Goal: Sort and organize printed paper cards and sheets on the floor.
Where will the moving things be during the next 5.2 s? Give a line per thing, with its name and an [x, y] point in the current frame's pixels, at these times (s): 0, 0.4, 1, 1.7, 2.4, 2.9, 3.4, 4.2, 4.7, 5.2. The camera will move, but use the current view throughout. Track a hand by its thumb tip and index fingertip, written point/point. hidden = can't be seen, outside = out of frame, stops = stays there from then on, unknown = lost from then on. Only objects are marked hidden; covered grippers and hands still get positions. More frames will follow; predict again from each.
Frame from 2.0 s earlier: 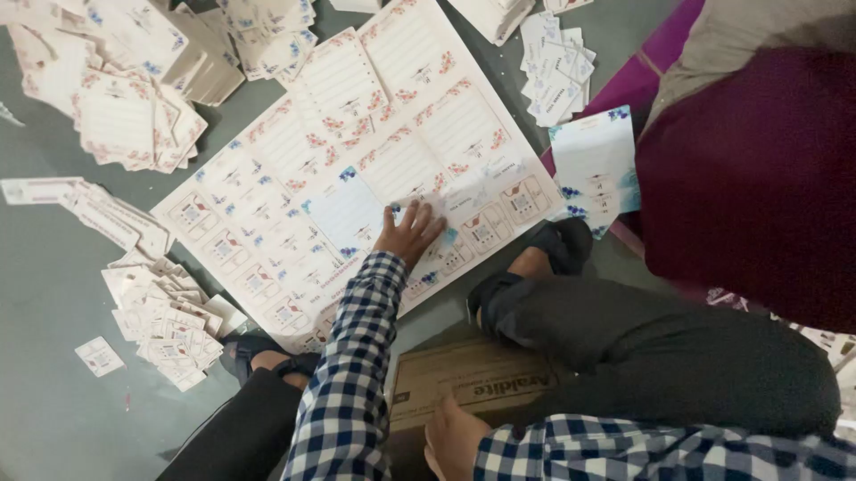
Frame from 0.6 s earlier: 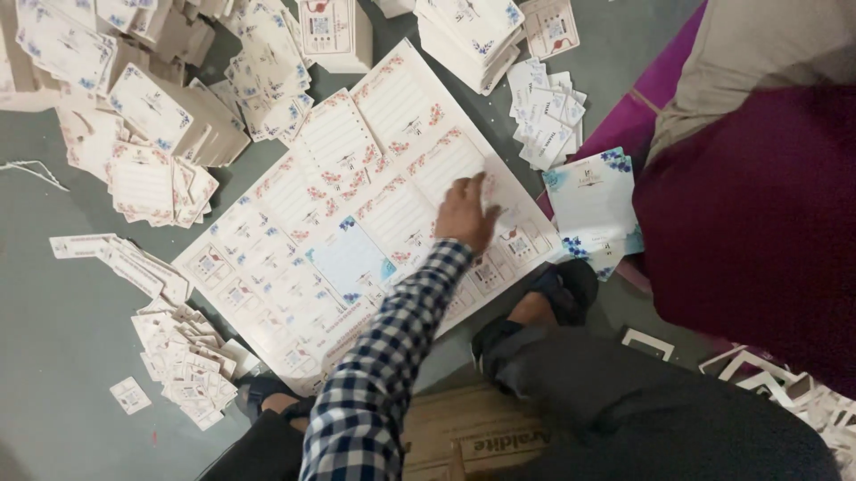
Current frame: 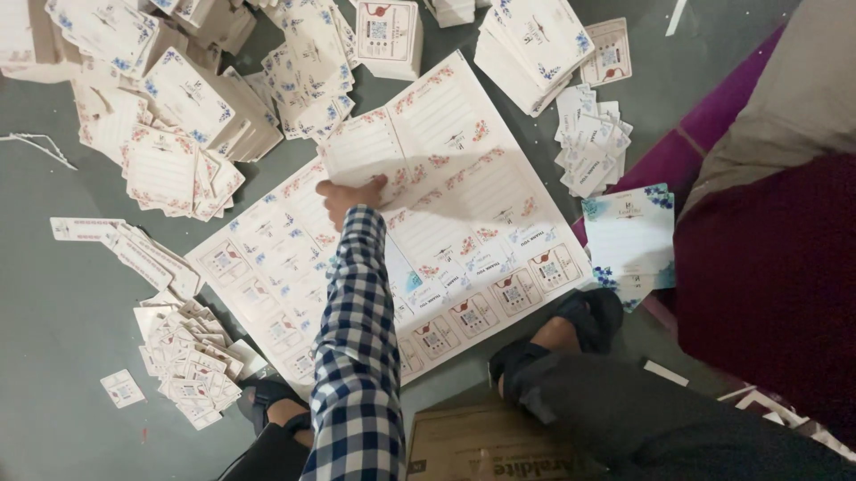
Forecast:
stack of red floral lined cards: [364, 155] [419, 304] [344, 424] [345, 359] [193, 194] stops
bunch of pink patterned bookmark tags: hidden hidden hidden hidden [337, 382] [337, 382] [350, 355] [359, 341] [290, 290] [162, 288]
left hand: [384, 179]/[332, 188] [394, 327]/[385, 299] outside/[283, 445] [281, 436]/[257, 392] [312, 324]/[278, 314] [403, 400]/[402, 381] [366, 357]/[347, 332] [358, 348]/[358, 333] [302, 310]/[268, 302] [161, 317]/[155, 335]

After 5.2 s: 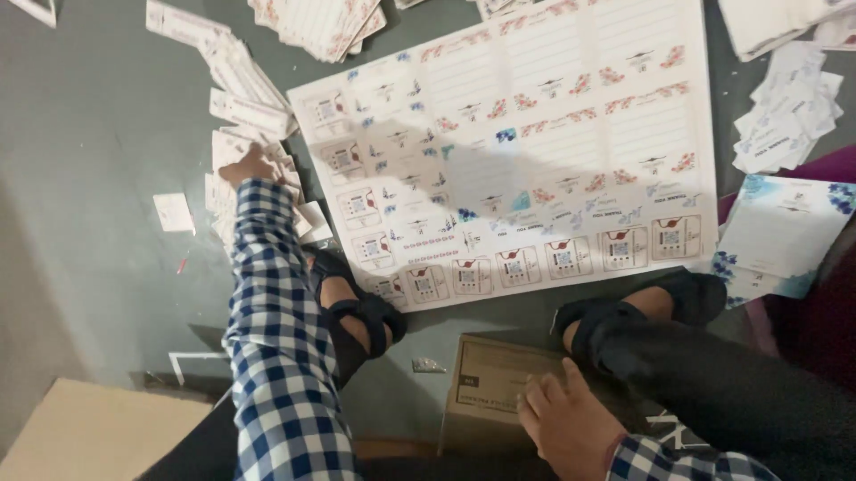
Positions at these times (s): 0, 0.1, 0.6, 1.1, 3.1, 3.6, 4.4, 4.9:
bunch of pink patterned bookmark tags: [249, 114] [249, 114] [249, 114] [249, 114] [249, 114] [238, 119] [236, 76] [236, 76]
pile of pink patterned bookmark tags: [235, 64] [235, 64] [235, 64] [235, 64] [235, 64] [211, 78] [238, 58] [238, 58]
pile of small QR code cards: [257, 200] [257, 200] [257, 200] [257, 200] [263, 200] [263, 225] stops
left hand: [260, 140]/[244, 158] [312, 172]/[281, 177] [405, 256]/[390, 238] [429, 289]/[430, 262] [253, 213]/[226, 148] [260, 153]/[232, 126] [363, 272]/[362, 251] [345, 332]/[346, 298]

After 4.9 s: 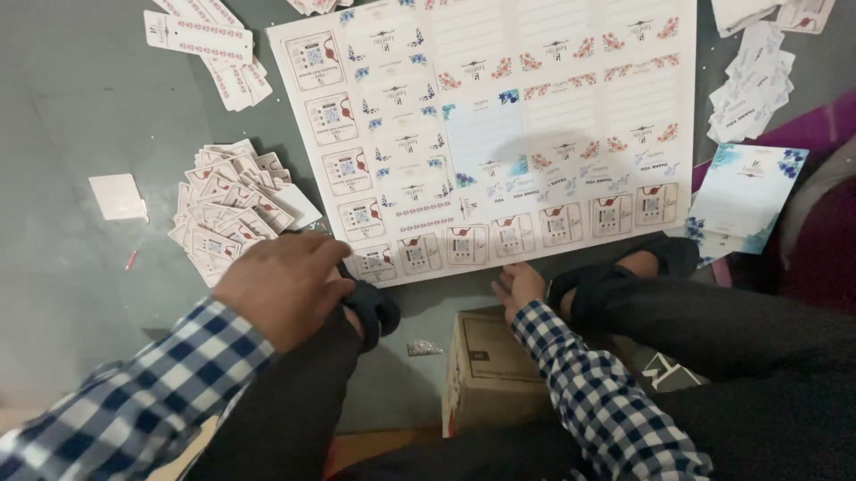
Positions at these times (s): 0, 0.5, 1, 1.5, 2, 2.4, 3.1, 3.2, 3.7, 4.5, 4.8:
large die-cut printed card sheets: [498, 118] [498, 118] [498, 118] [498, 118] [498, 118] [498, 118] [453, 109] [455, 104] [468, 107] [488, 106] [496, 106]
bunch of small QR code cards: [655, 204] [655, 204] [655, 204] [655, 204] [655, 204] [655, 204] [655, 204] [655, 204] [655, 204] [644, 186] [645, 188]
left hand: [351, 288]/[345, 252] [514, 296]/[502, 270] [543, 291]/[526, 272] [546, 284]/[530, 262] [545, 284]/[532, 260] [543, 276]/[529, 253] [529, 284]/[515, 260] [531, 283]/[516, 260] [615, 207]/[606, 175] [639, 215]/[625, 160] [645, 204]/[628, 166]
right hand: [508, 267]/[509, 258] [551, 234]/[557, 229] [621, 210]/[626, 213] [645, 208]/[646, 205] [658, 195]/[655, 203] [674, 173]/[657, 198] [640, 154]/[631, 182] [637, 156]/[631, 182] [648, 176]/[635, 174] [663, 186]/[636, 175] [668, 182]/[646, 174]

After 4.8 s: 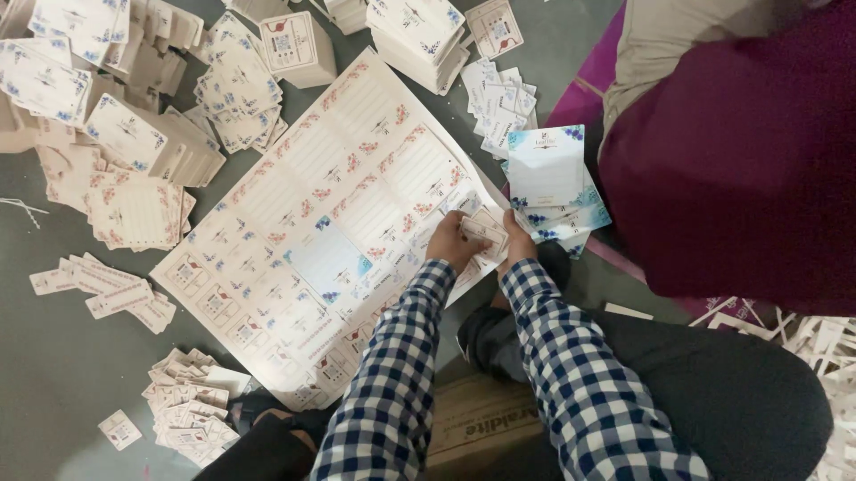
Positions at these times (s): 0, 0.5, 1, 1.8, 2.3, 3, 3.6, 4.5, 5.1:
large die-cut printed card sheets: [337, 232] [330, 232] [321, 244] [333, 249] [324, 250] [314, 245] [316, 248] [321, 243] [318, 250]
bunch of small QR code cards: [483, 232] [473, 234] [470, 250] [483, 253] [473, 253] [466, 247] [422, 231] [428, 276] [437, 281]
left hand: [489, 245]/[464, 219] [473, 236]/[465, 232] [489, 240]/[475, 229] [502, 248]/[487, 235] [494, 251]/[486, 241] [485, 248]/[481, 240] [446, 218]/[443, 215] [448, 287]/[432, 251] [453, 300]/[445, 258]
right hand: [509, 212]/[498, 210] [496, 216]/[492, 208] [499, 208]/[485, 211] [509, 225]/[500, 223] [508, 227]/[494, 221] [529, 232]/[511, 228] [526, 239]/[506, 235] [485, 263]/[477, 262] [486, 267]/[473, 264]

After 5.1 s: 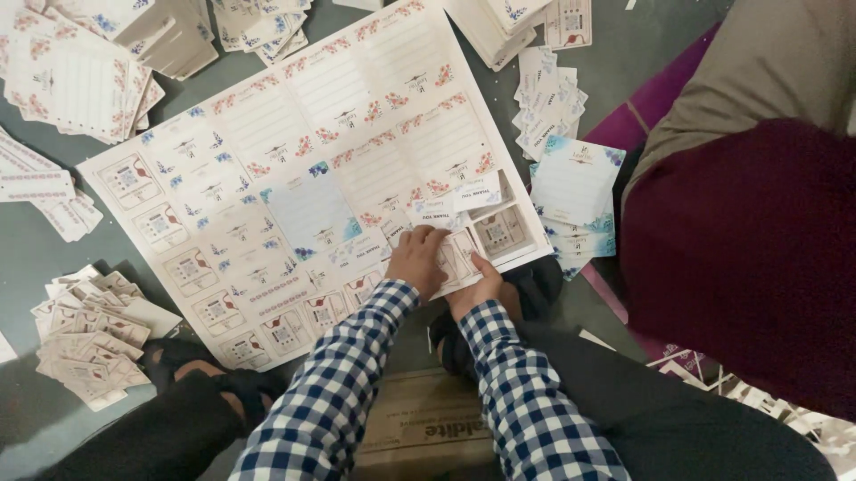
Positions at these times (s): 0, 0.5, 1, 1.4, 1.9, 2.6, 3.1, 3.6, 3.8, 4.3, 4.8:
bunch of small QR code cards: [452, 257] [438, 259] [393, 249] [402, 287] [344, 298] [346, 310] [293, 319] [319, 329] [315, 326] [268, 332] [289, 346]
left hand: [440, 277]/[445, 232] [441, 264]/[434, 239] [402, 246]/[397, 234] [400, 299]/[388, 267] [346, 299]/[332, 270] [341, 323]/[343, 304] [304, 319]/[290, 274] [316, 338]/[316, 320] [313, 338]/[315, 321] [271, 335]/[265, 303] [282, 349]/[285, 318]
right hand: [479, 253]/[463, 245] [487, 251]/[463, 245] [442, 268]/[433, 268] [440, 274]/[418, 273] [399, 287]/[399, 280] [386, 294]/[380, 291] [361, 317]/[358, 305] [366, 318]/[364, 312] [360, 316]/[356, 308] [318, 335]/[316, 326] [313, 330]/[299, 331]

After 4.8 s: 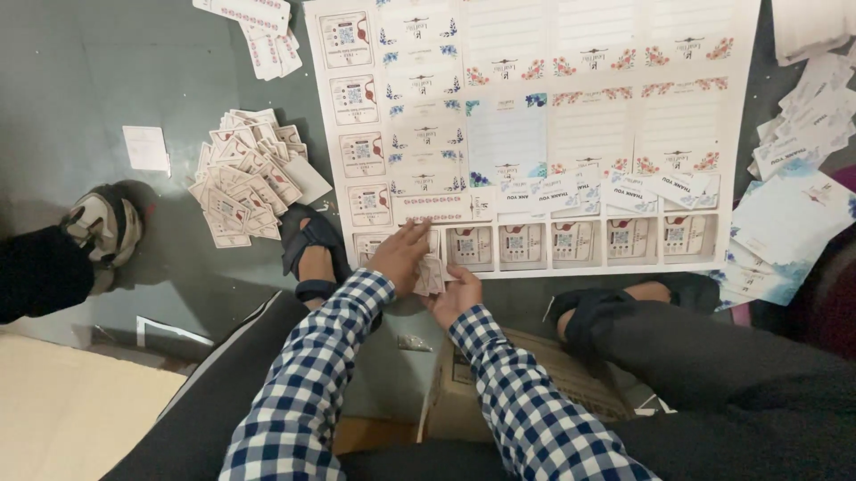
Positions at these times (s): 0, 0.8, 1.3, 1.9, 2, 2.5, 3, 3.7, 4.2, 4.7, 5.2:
large die-cut printed card sheets: [530, 123] [530, 118] [534, 116] [540, 114] [540, 114] [541, 116] [536, 117] [542, 120] [548, 121] [544, 115] [558, 116]
bunch of small QR code cards: [428, 274] [431, 272] [264, 207] [256, 201] [256, 201] [256, 201] [256, 201] [256, 201] [256, 201] hidden hidden
bunch of small QR code cards: [377, 253] [377, 253] [377, 253] [377, 253] [377, 253] [387, 252] [389, 257] [391, 250] [392, 245] [319, 182] [282, 178]
left hand: [411, 271]/[425, 242] [418, 271]/[425, 258] [248, 193]/[197, 182] [384, 252]/[393, 219] [381, 251]/[393, 218] [379, 252]/[396, 229] [389, 273]/[403, 254] [394, 261]/[395, 251] [378, 260]/[377, 256] [323, 189]/[309, 170] [368, 199]/[356, 170]
right hand: [448, 266]/[430, 260] [449, 252]/[429, 252] [435, 260]/[428, 252] [417, 264]/[415, 258] [418, 262]/[415, 256] [409, 264]/[407, 245] [410, 269]/[405, 251] [399, 265]/[400, 263] [397, 275]/[399, 270] [412, 262]/[409, 257] [428, 254]/[419, 249]

